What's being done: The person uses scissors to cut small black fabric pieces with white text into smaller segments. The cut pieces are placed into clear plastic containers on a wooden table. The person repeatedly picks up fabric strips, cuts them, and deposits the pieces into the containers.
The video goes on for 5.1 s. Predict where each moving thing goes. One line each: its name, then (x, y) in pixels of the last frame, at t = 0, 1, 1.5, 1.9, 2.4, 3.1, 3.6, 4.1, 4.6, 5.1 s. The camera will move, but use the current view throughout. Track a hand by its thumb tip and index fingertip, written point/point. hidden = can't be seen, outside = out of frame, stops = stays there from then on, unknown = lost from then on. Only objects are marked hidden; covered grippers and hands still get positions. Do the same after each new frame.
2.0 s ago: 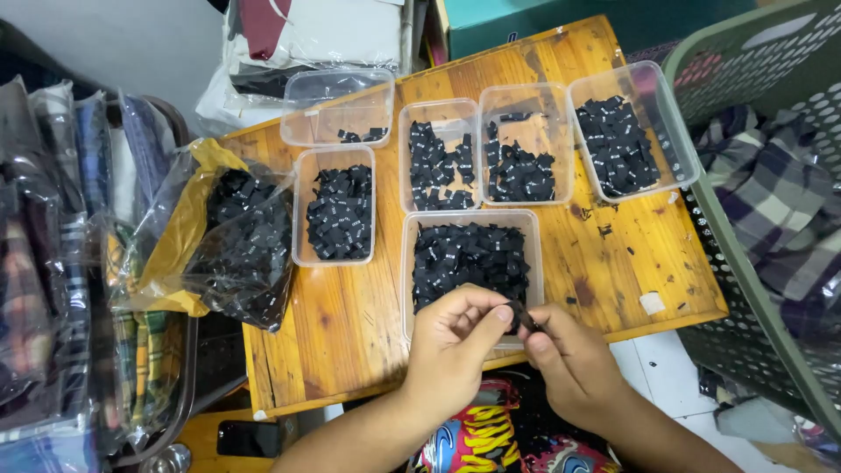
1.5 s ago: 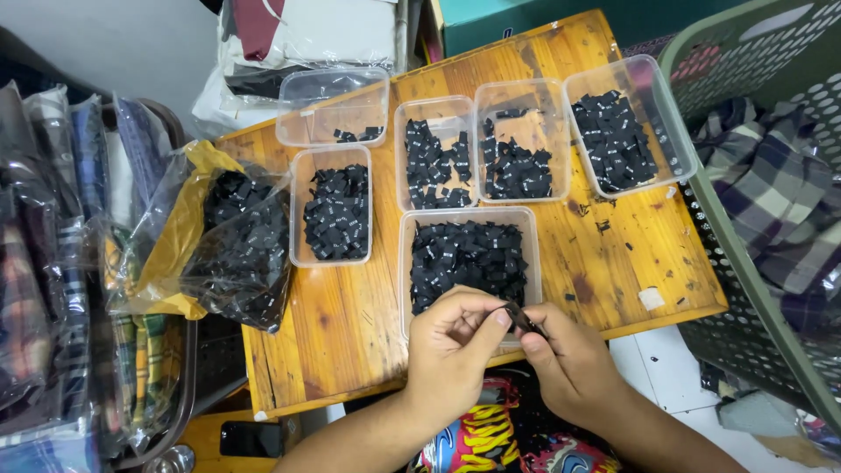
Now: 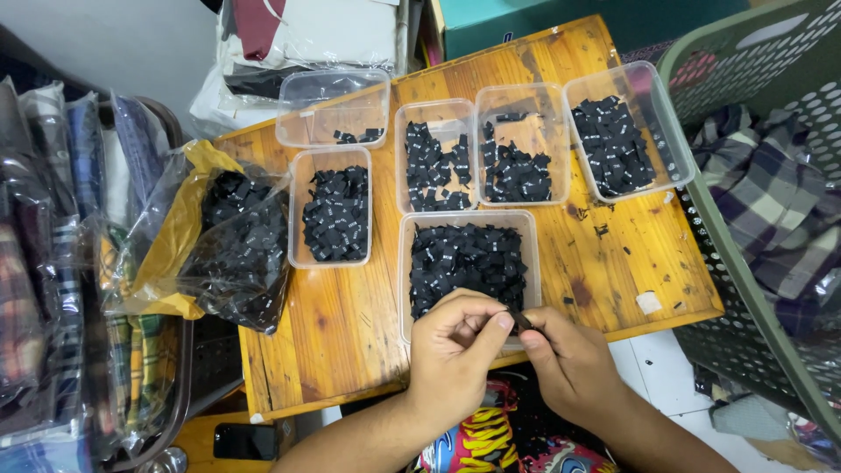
small black thread snips: (527, 325) (568, 310) (560, 308) (554, 309) (583, 274) (588, 281) (587, 288) (555, 312) (563, 296) (557, 306)
small black fabric label: (510, 314) (520, 319) (509, 325) (486, 307) hidden hidden hidden hidden hidden hidden
small black fabric label: hidden hidden hidden hidden hidden hidden (470, 296) (507, 322) (502, 311) (512, 318)
left hand: (506, 315)/(510, 318) (528, 332)/(525, 300) (519, 327)/(525, 315) (486, 317)/(488, 299) (329, 235)/(334, 229) (443, 300)/(450, 298) (477, 302)/(475, 304) (502, 336)/(501, 326) (494, 305)/(506, 299) (508, 320)/(517, 312)
right hand: (529, 335)/(517, 330) (545, 323)/(533, 320) (527, 315)/(524, 322) (522, 312)/(514, 303) (577, 292)/(555, 269) (577, 297)/(558, 271) (568, 302)/(556, 278) (522, 322)/(516, 313) (528, 306)/(528, 310) (530, 314)/(520, 301)

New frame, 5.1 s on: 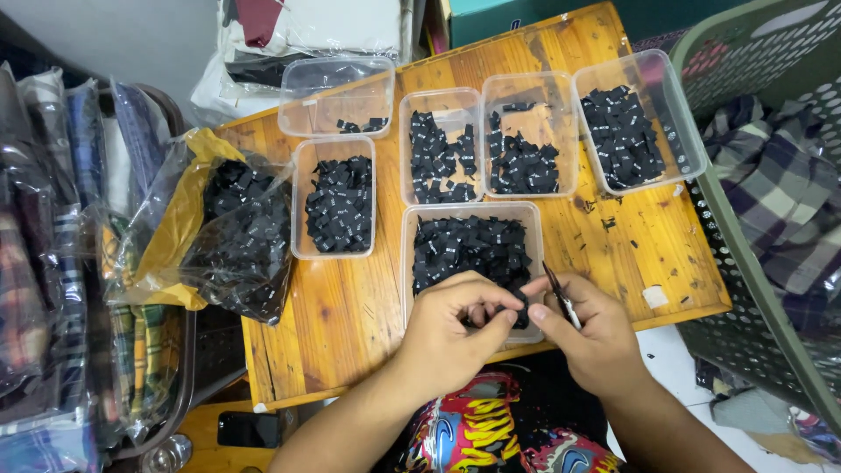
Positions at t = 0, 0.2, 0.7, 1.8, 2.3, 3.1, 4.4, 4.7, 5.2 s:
small black thread snips: (564, 300) (564, 301) (567, 306) (578, 313) (571, 318) (547, 328) (543, 325) (542, 325) (563, 317)
left hand: (514, 313)/(524, 306) (512, 324)/(529, 322) (514, 334)/(524, 290) (520, 328)/(523, 326) (526, 332)/(526, 332) (520, 318)/(528, 315) (522, 318)/(527, 318) (524, 321)/(526, 321) (526, 322)/(533, 310)
right hand: (536, 308)/(526, 294) (534, 312)/(530, 314) (532, 319)/(534, 326) (541, 325)/(535, 320) (539, 323)/(539, 330) (553, 342)/(531, 326) (545, 337)/(526, 326) (545, 337)/(524, 329) (573, 326)/(546, 328)

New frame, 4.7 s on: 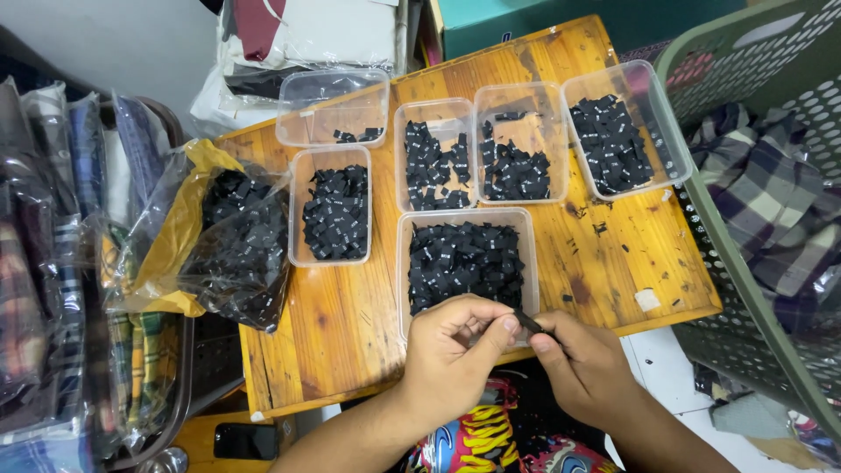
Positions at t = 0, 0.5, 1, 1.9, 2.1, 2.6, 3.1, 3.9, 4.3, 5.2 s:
small black thread snips: (535, 327) (555, 319) (573, 324) (581, 302) (574, 312) (570, 321) (574, 313) (563, 308) (533, 326) (529, 327)
small black fabric label: (516, 315) (521, 317) (519, 333) (507, 320) (515, 324) (524, 330) (523, 315) (505, 304) (511, 312) (511, 315)
left hand: (516, 322)/(519, 322) (518, 323)/(525, 312) (527, 338)/(528, 290) (511, 325)/(496, 321) (520, 330)/(512, 324) (528, 339)/(531, 327) (524, 326)/(522, 316) (507, 307)/(509, 305) (507, 313)/(509, 313) (510, 319)/(509, 319)
right hand: (537, 338)/(518, 331) (565, 328)/(539, 330) (537, 328)/(536, 332) (563, 316)/(547, 307) (555, 323)/(544, 313) (535, 329)/(535, 331) (536, 320)/(537, 321) (570, 326)/(539, 334) (541, 337)/(523, 342) (535, 341)/(521, 340)

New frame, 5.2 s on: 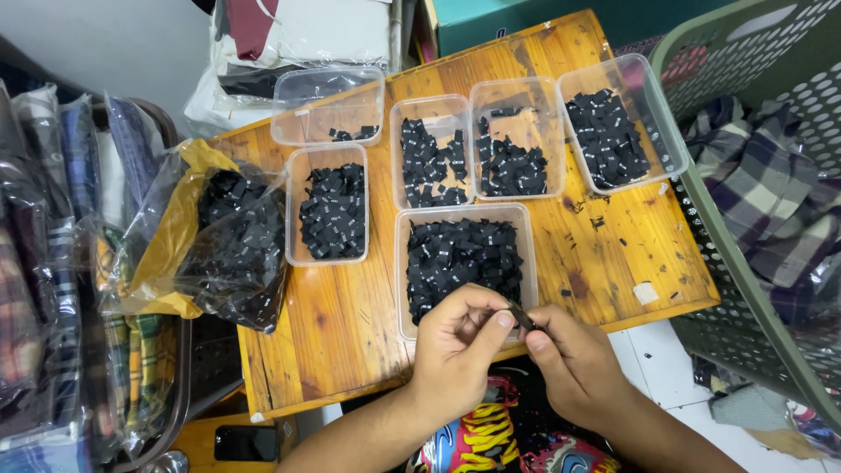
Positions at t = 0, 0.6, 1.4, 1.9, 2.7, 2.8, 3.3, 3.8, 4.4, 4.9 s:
small black thread snips: (528, 322) (527, 323) (548, 306) (562, 277) (557, 272) (558, 272) (567, 275) (570, 280) stops
small black fabric label: (510, 310) (510, 309) (507, 303) (365, 233) hidden hidden hidden hidden hidden hidden
left hand: (508, 314)/(508, 314) (504, 311)/(507, 311) (504, 310)/(506, 302) (359, 242)/(363, 225) (335, 245)/(325, 219) (330, 246)/(323, 215) (445, 287)/(464, 282) (474, 300)/(457, 298) (471, 292)/(491, 290) (478, 288)/(493, 278)
right hand: (535, 336)/(520, 335) (529, 334)/(515, 329) (553, 317)/(540, 333) (569, 291)/(549, 298) (562, 287)/(542, 294) (564, 286)/(544, 294) (572, 288)/(549, 296) (577, 295)/(554, 298) stops

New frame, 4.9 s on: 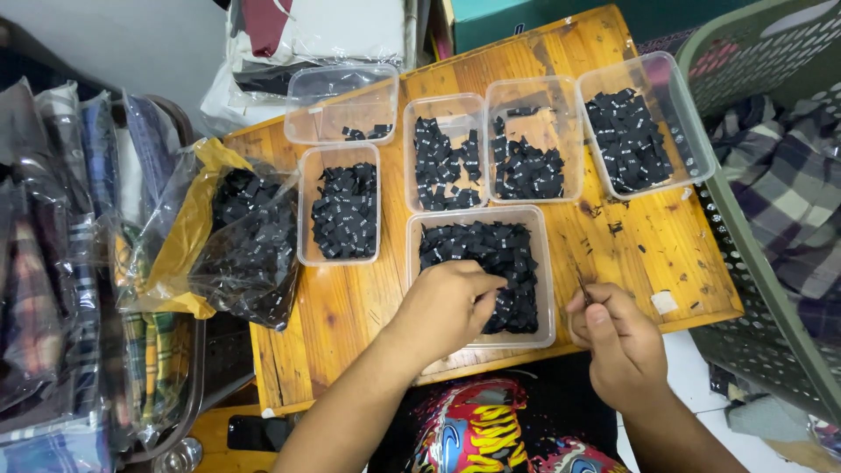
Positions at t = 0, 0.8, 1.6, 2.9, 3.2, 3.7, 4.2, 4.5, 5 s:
small black thread snips: (586, 293) (569, 346) (585, 329) (545, 332) (540, 328) (535, 326) (550, 320) (591, 320) (573, 332)
small black fabric label: (502, 289) (532, 357) (509, 341) (514, 320) (512, 317) (508, 317) (514, 320) (524, 346) (529, 328)
left hand: (491, 295)/(506, 284) (523, 359)/(531, 373) (499, 346)/(536, 309) (524, 321)/(519, 324) (521, 318)/(516, 324) (517, 317)/(515, 320) (518, 322)/(513, 320) (529, 356)/(514, 352) (536, 335)/(528, 332)
right hand: (593, 311)/(569, 312) (547, 361)/(526, 345) (547, 340)/(546, 339) (561, 339)/(534, 362) (552, 336)/(527, 357) (547, 334)/(526, 357) (561, 329)/(534, 345) (562, 330)/(552, 319) (540, 341)/(542, 348)

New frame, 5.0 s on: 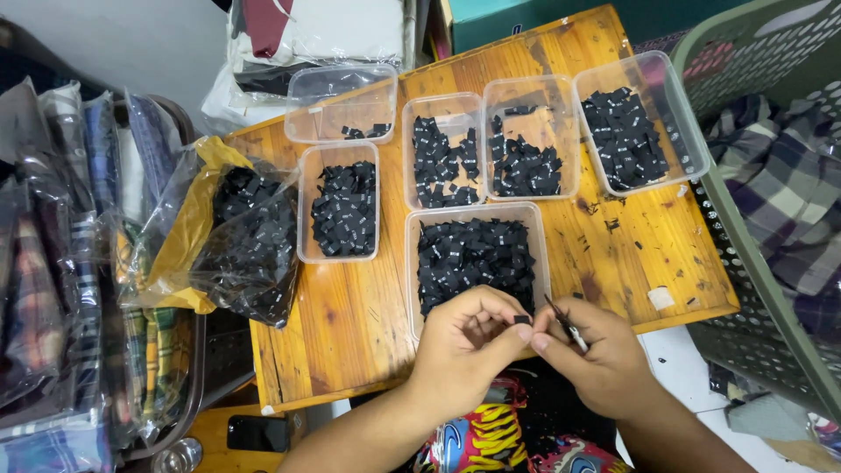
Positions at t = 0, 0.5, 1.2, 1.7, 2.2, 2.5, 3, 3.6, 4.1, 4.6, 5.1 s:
small black thread snips: (568, 326) (567, 315) (537, 324) (532, 320) (529, 318) stops
small black fabric label: (523, 321) (520, 315) (519, 307) (516, 304) stops
left hand: (530, 327)/(522, 325) (522, 322)/(522, 312) (511, 313)/(514, 305) (511, 311)/(515, 303) (511, 310)/(512, 306) stops
right hand: (535, 336)/(537, 342) (562, 329)/(540, 321) (548, 331)/(527, 354) (543, 328)/(525, 351) (541, 329)/(521, 349) (537, 328)/(520, 349) (541, 328)/(524, 353) (536, 328)/(522, 350) stops

